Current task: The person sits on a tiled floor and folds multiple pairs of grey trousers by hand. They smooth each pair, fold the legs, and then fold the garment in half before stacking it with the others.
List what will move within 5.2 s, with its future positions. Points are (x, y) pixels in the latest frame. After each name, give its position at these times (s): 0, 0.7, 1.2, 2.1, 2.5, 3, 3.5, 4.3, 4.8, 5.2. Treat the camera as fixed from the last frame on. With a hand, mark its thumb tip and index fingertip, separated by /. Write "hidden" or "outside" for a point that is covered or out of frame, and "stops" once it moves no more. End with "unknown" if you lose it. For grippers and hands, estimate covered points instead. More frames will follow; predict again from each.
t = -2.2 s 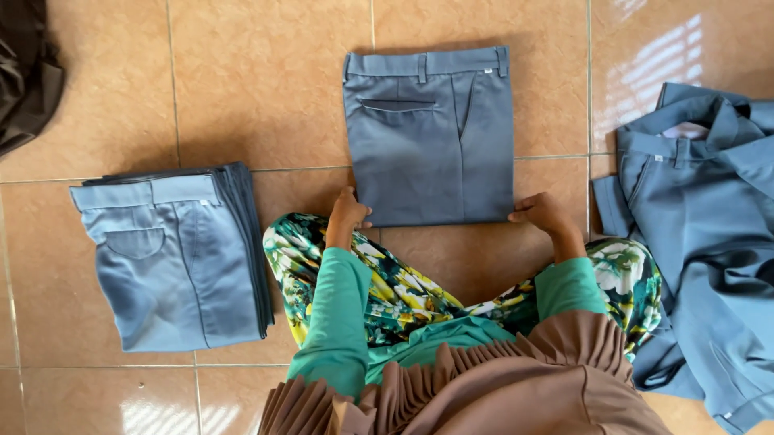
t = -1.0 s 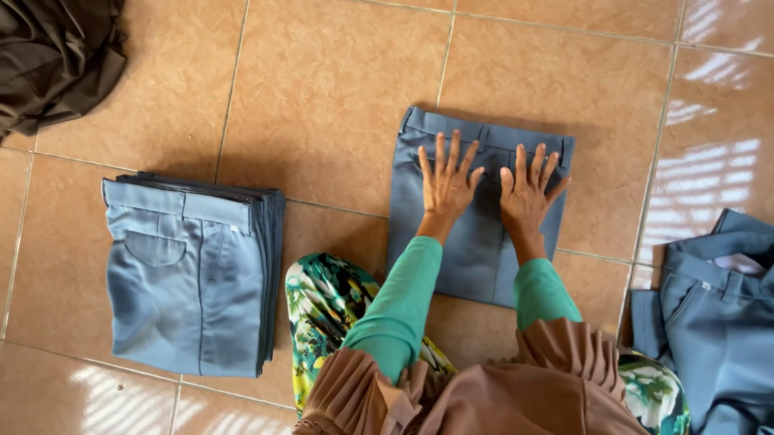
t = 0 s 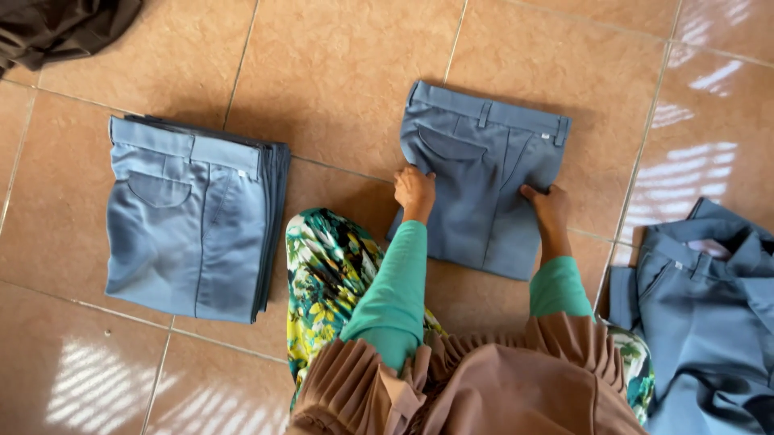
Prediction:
grey-blue trousers: (481, 179) (472, 164) (223, 150) (181, 224) stops
left hand: (432, 176)/(413, 175) (419, 141)/(410, 140) (152, 137)/(124, 129) (138, 226)/(90, 206) (212, 205)/(183, 196) (216, 206)/(183, 196) (287, 171)/(260, 150) (493, 204)/(493, 175) (588, 268)/(607, 246) (474, 222)/(475, 214)
right hand: (517, 186)/(535, 189) (515, 166)/(532, 153) (280, 162)/(307, 128) (259, 213)/(279, 176) (206, 200)/(197, 169) (213, 201)/(202, 171) (287, 162)/(290, 128) (505, 205)/(538, 189) (589, 276)/(613, 269) (602, 250)/(672, 246)

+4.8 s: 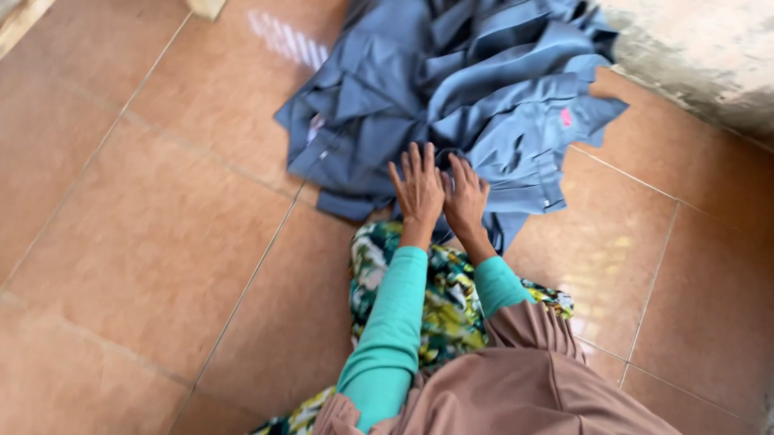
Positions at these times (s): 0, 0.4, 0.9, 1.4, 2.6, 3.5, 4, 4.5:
grey-blue trousers: (514, 115) (514, 115) (521, 81) (609, 105) (605, 107) (545, 100) (516, 107) (497, 118)
left hand: (436, 169)/(428, 144) (344, 211)/(339, 206) (373, 59)/(359, 44) (525, 134)/(502, 116) (491, 89)/(480, 72) (389, 136)/(394, 134) (341, 163)/(339, 153) (353, 160)/(334, 164)
right hand: (444, 172)/(451, 154) (437, 147)/(467, 104) (506, 110)/(519, 114) (545, 92)/(595, 88) (563, 97)/(580, 91) (427, 143)/(418, 105) (381, 106)/(381, 96) (390, 187)/(392, 142)

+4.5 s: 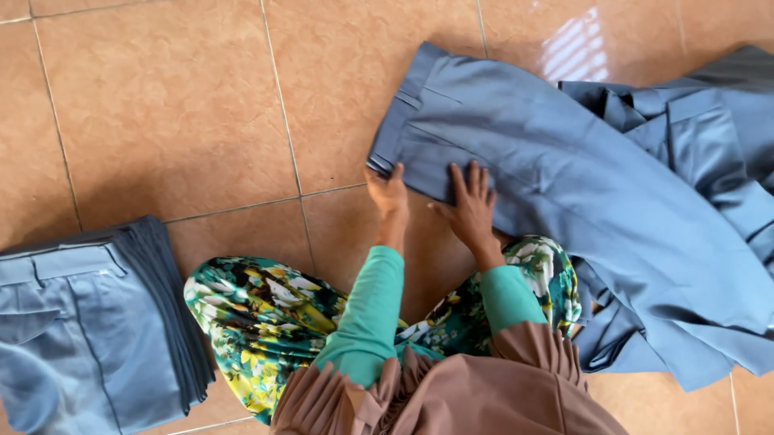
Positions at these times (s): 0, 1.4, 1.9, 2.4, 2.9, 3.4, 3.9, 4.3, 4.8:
grey-blue trousers: (568, 181) (329, 171) (315, 158) (314, 160) (320, 159) (303, 162) (311, 161) (313, 160) (319, 168)
left hand: (403, 161)/(382, 157) (174, 205)/(198, 198) (163, 161)/(154, 181) (258, 192)/(256, 205) (276, 196)/(282, 210) (280, 210)/(284, 216) (272, 185)/(275, 196) (280, 205)/(288, 213) (334, 182)/(332, 165)
right hand: (433, 209)/(454, 165) (368, 236)/(357, 201) (396, 206)/(384, 181) (475, 186)/(513, 174) (496, 170)/(514, 165) (499, 112)/(512, 81) (490, 188)/(496, 167) (488, 193)/(501, 173) (480, 173)/(499, 173)

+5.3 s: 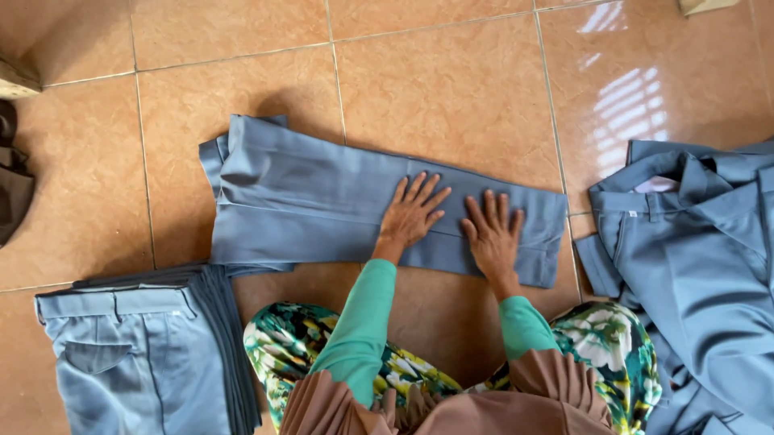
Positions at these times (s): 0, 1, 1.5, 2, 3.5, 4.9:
grey-blue trousers: (375, 205) (375, 205) (378, 207) (428, 244) (392, 213) (435, 251)
left hand: (443, 211)/(449, 188) (385, 190)/(376, 163) (419, 222)/(409, 199) (479, 223)/(474, 212) (457, 212)/(455, 188) (487, 298)/(467, 264)
right hand: (464, 220)/(470, 197) (552, 210)/(571, 188) (545, 228)/(563, 223) (647, 249)/(650, 209) (481, 210)/(489, 190) (554, 269)/(565, 228)

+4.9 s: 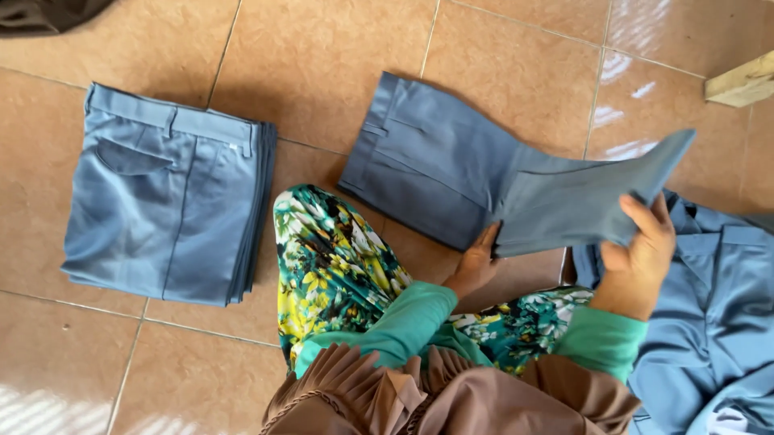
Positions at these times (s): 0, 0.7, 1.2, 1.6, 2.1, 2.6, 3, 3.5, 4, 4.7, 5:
grey-blue trousers: (496, 184) (460, 181) (466, 182) (455, 182) (455, 182) (455, 182) (455, 182) (460, 185) (465, 196) (453, 152) (454, 163)
left hand: (505, 256)/(498, 221) (497, 282)/(492, 279) (394, 185)/(387, 166) (429, 178)/(425, 156) (421, 180)/(418, 157) (423, 179)/(421, 154) (424, 178)/(421, 154) (406, 185)/(393, 161) (417, 210)/(395, 205) (499, 120)/(488, 117) (472, 214)/(470, 193)
right hand: (622, 198)/(638, 173) (470, 213)/(485, 191) (482, 212)/(493, 197) (452, 195)/(462, 176) (416, 173)/(423, 149) (462, 137)/(481, 110) (502, 213)/(517, 196) (474, 240)/(485, 217) (463, 270)/(491, 225) (483, 213)/(502, 204) (489, 218)/(492, 215)

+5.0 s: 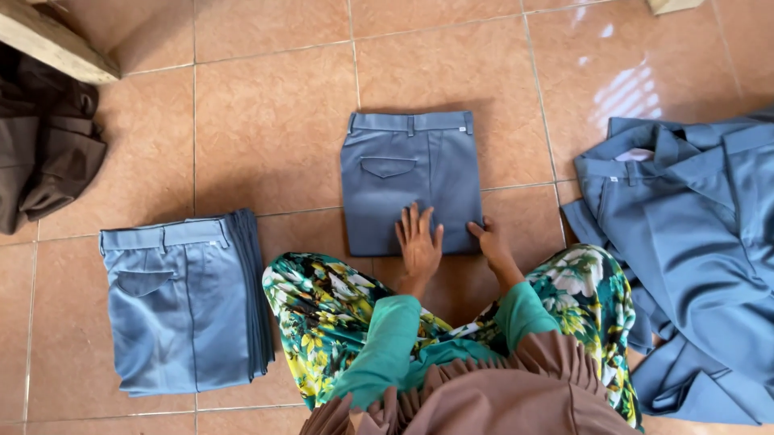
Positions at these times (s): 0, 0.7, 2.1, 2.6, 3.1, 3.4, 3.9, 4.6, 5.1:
grey-blue trousers: (410, 184) (415, 184) (422, 189) (423, 190) (320, 172) (173, 266) (188, 303) stops
left hand: (440, 227)/(430, 208) (353, 184)/(327, 177) (372, 198)/(345, 193) (387, 196)/(372, 204) (278, 174)/(267, 176) (122, 286)/(103, 299) (159, 312)/(150, 321) (196, 279)/(160, 285) (202, 275)/(164, 278)
right hand: (465, 222)/(470, 216) (443, 195)/(457, 172) (470, 188)/(494, 162) (457, 183)/(469, 176) (364, 174)/(374, 158) (205, 261)/(230, 252) (217, 316)/(231, 275) (181, 277)/(168, 259) (199, 274)/(177, 255)

